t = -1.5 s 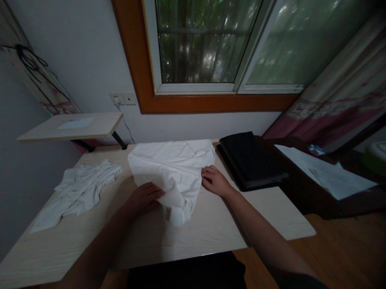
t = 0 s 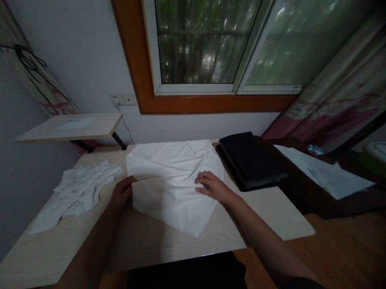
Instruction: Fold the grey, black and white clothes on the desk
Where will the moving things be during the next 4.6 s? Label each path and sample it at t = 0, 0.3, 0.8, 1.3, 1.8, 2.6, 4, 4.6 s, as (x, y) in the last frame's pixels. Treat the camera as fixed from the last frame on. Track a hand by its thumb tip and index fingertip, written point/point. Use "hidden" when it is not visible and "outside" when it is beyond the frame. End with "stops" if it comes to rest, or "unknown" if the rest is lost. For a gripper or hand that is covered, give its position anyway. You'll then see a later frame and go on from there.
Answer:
white T-shirt: (175, 177) (176, 180) (179, 182) (179, 182) (179, 175) (181, 165) (180, 165) (172, 187)
left hand: (136, 185)/(138, 187) (137, 192)/(137, 195) (136, 188)/(139, 186) (140, 193)/(145, 192) (142, 189)/(144, 190) (155, 187)/(158, 182) (143, 173)/(146, 171) (109, 175)/(120, 187)
right hand: (197, 190)/(196, 186) (201, 192)/(209, 192) (206, 187)/(214, 190) (193, 185)/(198, 188) (167, 195)/(170, 195) (166, 191)/(170, 179) (189, 168)/(191, 169) (181, 219)/(165, 218)

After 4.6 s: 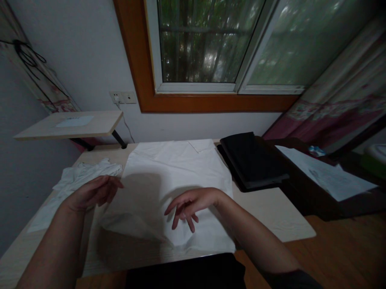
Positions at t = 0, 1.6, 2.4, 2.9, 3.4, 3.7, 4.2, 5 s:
right hand: (181, 220)/(165, 218) (208, 169)/(208, 163) (203, 157)/(202, 151) (202, 156)/(202, 150) (203, 155)/(202, 149) (206, 162)/(204, 156) (209, 168)/(208, 161) (212, 171)/(209, 167)

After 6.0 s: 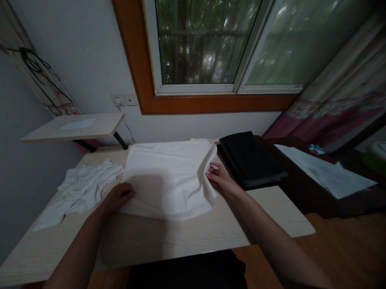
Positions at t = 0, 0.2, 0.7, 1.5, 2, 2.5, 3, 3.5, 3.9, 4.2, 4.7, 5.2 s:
white T-shirt: (169, 179) (168, 179) (167, 179) (174, 181) (174, 181) (171, 184) (171, 183) (170, 186) (170, 193) (170, 198) (170, 203) (172, 203)
left hand: (136, 191)/(131, 196) (135, 192)/(131, 197) (135, 192)/(132, 196) (133, 192)/(123, 201) (132, 192)/(124, 200) unknown
right hand: (207, 173)/(211, 165) (202, 176)/(208, 164) (203, 174)/(204, 169) (231, 177)/(226, 174) (213, 176)/(209, 169) (216, 177)/(214, 170) (216, 173)/(214, 170) unknown

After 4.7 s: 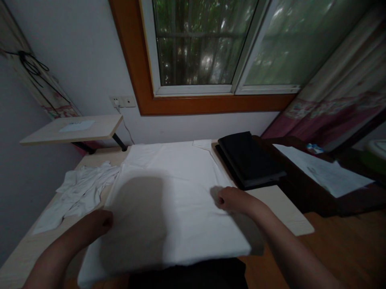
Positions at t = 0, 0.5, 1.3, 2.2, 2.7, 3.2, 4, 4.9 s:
left hand: (104, 226)/(107, 229) (131, 186)/(135, 182) (125, 184)/(127, 177) (115, 190)/(116, 184) (111, 195)/(113, 197) unknown
right hand: (224, 204)/(223, 207) (205, 171)/(203, 167) (215, 167)/(215, 164) (217, 169)/(216, 166) (220, 174)/(219, 171) (224, 181)/(219, 177) (195, 167)/(196, 166) (199, 175)/(199, 176)

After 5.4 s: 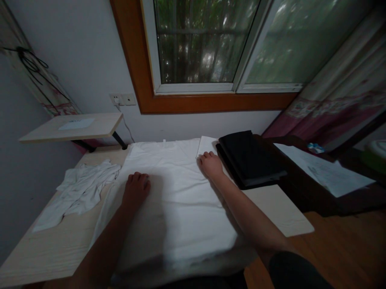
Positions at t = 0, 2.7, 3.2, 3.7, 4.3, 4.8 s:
left hand: (148, 181)/(149, 177) (173, 163)/(166, 151) (179, 169)/(172, 155) unknown
right hand: (202, 161)/(202, 160) (193, 178)/(194, 181) (203, 161)/(203, 157) (206, 154)/(204, 152) (194, 179)/(192, 177) (203, 176)/(203, 177)

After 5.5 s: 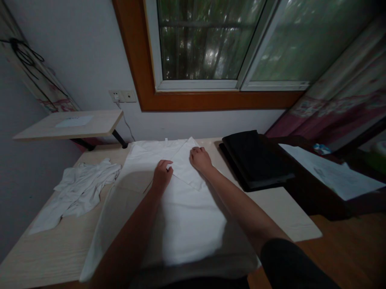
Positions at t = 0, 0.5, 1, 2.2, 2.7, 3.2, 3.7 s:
left hand: (169, 168)/(173, 164) (169, 168)/(174, 165) (170, 169)/(175, 165) (177, 171)/(184, 164) stops
right hand: (192, 155)/(192, 154) (198, 150)/(197, 149) (187, 146)/(181, 142) (208, 158)/(209, 157) (209, 165)/(209, 168) (216, 185)/(213, 178) (214, 180)/(211, 175)

